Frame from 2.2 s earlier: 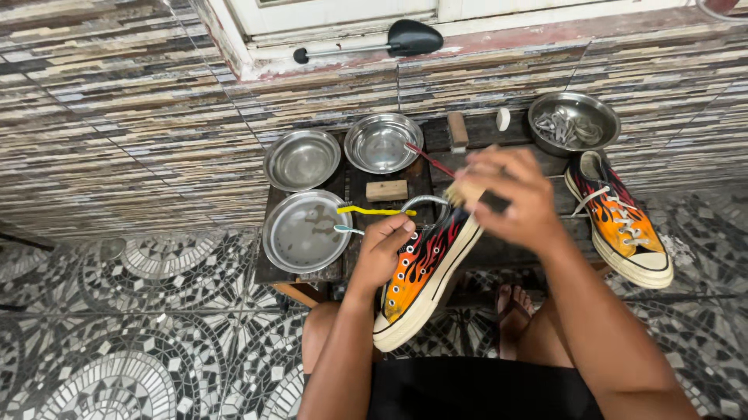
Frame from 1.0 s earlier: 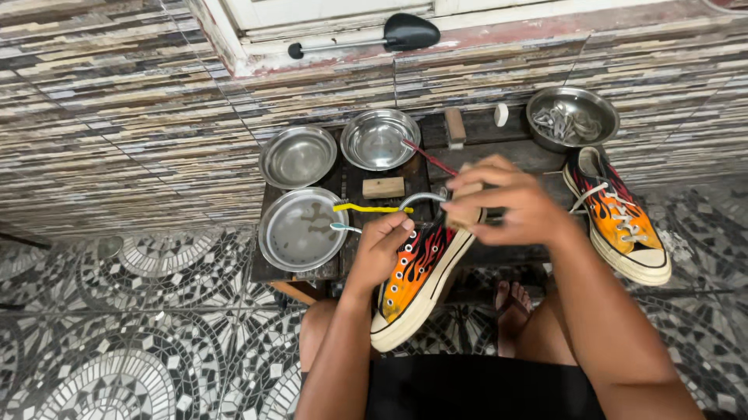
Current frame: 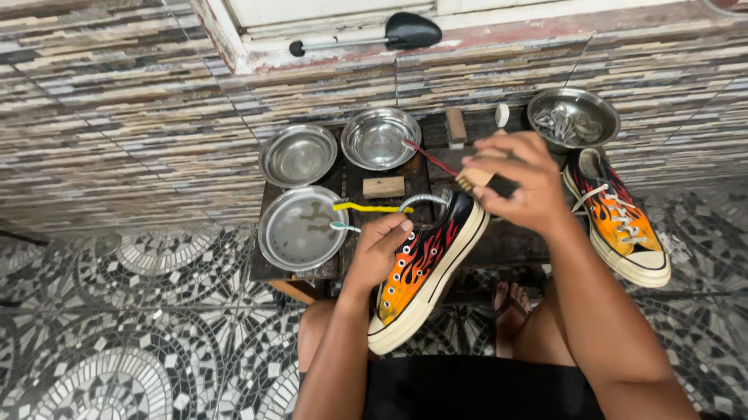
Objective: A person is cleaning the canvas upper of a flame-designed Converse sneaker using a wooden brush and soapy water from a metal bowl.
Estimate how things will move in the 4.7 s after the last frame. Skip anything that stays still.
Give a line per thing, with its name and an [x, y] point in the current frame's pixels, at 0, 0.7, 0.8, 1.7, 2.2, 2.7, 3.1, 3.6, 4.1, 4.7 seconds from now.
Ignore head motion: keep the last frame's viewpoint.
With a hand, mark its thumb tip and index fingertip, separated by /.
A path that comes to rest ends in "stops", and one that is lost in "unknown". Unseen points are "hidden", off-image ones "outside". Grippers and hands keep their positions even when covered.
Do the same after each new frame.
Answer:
wooden scrub brush with pale bristles: [482, 171] [479, 175] [466, 186] [460, 197] [460, 207] [450, 221] [450, 214] [451, 206] [463, 175] [457, 217]
left hand: [407, 221]/[401, 245] [404, 222]/[397, 246] [406, 222]/[398, 247] [408, 222]/[399, 247] [408, 222]/[401, 247] [406, 221]/[398, 244] [405, 220]/[398, 242] [405, 214]/[414, 225] [405, 219]/[409, 237] [401, 219]/[405, 239]
right hand: [466, 201]/[460, 177] [467, 202]/[457, 181] [462, 204]/[453, 182] [455, 217]/[444, 197] [455, 232]/[445, 212] [443, 247]/[430, 230] [446, 236]/[434, 214] [445, 226]/[433, 210] [455, 200]/[452, 186] [457, 240]/[442, 227]

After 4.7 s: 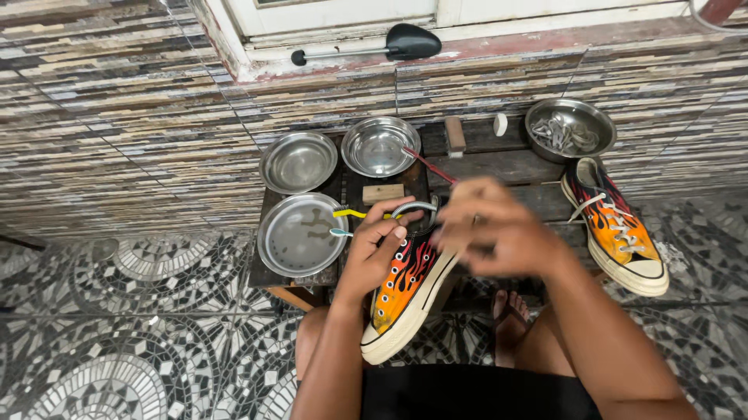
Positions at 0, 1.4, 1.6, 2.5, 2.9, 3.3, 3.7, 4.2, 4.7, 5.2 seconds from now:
wooden scrub brush with pale bristles: [457, 228] [477, 197] [469, 223] [468, 193] [468, 206] [456, 221] [451, 235] [474, 214] [472, 203] [476, 202]
left hand: [401, 228]/[404, 248] [410, 236]/[412, 256] [409, 234]/[410, 252] [414, 236]/[415, 255] [414, 235]/[414, 254] [413, 233]/[414, 252] stops
right hand: [457, 250]/[442, 237] [475, 213]/[466, 196] [471, 234]/[460, 217] [466, 210]/[455, 191] [465, 221]/[453, 204] [450, 239]/[440, 222] [444, 255]/[433, 237] [473, 223]/[466, 203] [466, 221]/[455, 207] [466, 226]/[454, 210]

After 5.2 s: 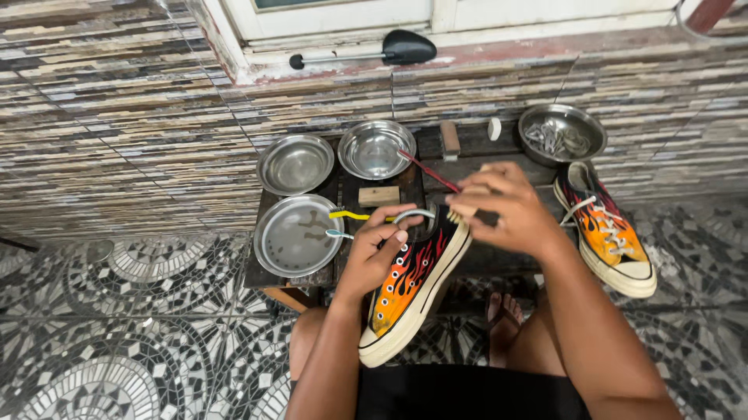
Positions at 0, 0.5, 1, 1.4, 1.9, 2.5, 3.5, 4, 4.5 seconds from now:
wooden scrub brush with pale bristles: [469, 203] [453, 222] [427, 250] [439, 233] [486, 159] [456, 208] [458, 201] [458, 206] [462, 195]
right hand: [458, 226]/[447, 210] [442, 254]/[431, 240] [416, 287]/[400, 271] [421, 259]/[415, 244] [483, 172]/[478, 150] [452, 224]/[442, 205] [458, 209]/[448, 190] [457, 226]/[445, 211] [453, 216]/[443, 199]

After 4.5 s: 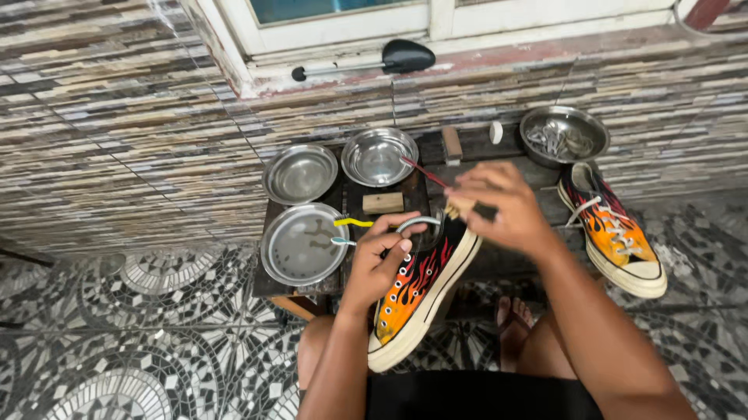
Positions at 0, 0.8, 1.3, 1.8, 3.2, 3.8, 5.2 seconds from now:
unlaced flame-patterned sneaker: [421, 291] [420, 291] [421, 287] [426, 285] [426, 281] [426, 283] [410, 278]
wooden scrub brush with pale bristles: [463, 202] [450, 222] [462, 196] [468, 213] [480, 211] [459, 199] [428, 248]
left hand: [409, 240]/[411, 260] [408, 238]/[411, 258] [407, 239]/[410, 259] [414, 240]/[413, 261] [412, 237]/[415, 258] [414, 239]/[413, 258] [390, 222]/[407, 227]
right hand: [455, 224]/[445, 206] [443, 240]/[438, 220] [457, 215]/[451, 196] [465, 217]/[458, 197] [479, 216]/[467, 193] [456, 214]/[451, 200] [421, 278]/[401, 270]

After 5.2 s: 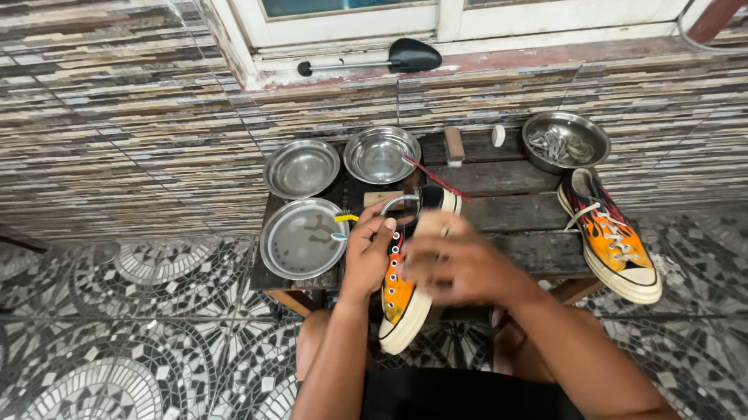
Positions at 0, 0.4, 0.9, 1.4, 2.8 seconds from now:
unlaced flame-patterned sneaker: [409, 272] [412, 272] [419, 272] [414, 272] [415, 251]
wooden scrub brush with pale bristles: [429, 243] [435, 237] [455, 193] [454, 190] [416, 273]
right hand: [420, 272]/[401, 264] [434, 271]/[422, 261] [449, 220]/[439, 200] [439, 221]/[431, 202] [416, 295]/[402, 291]

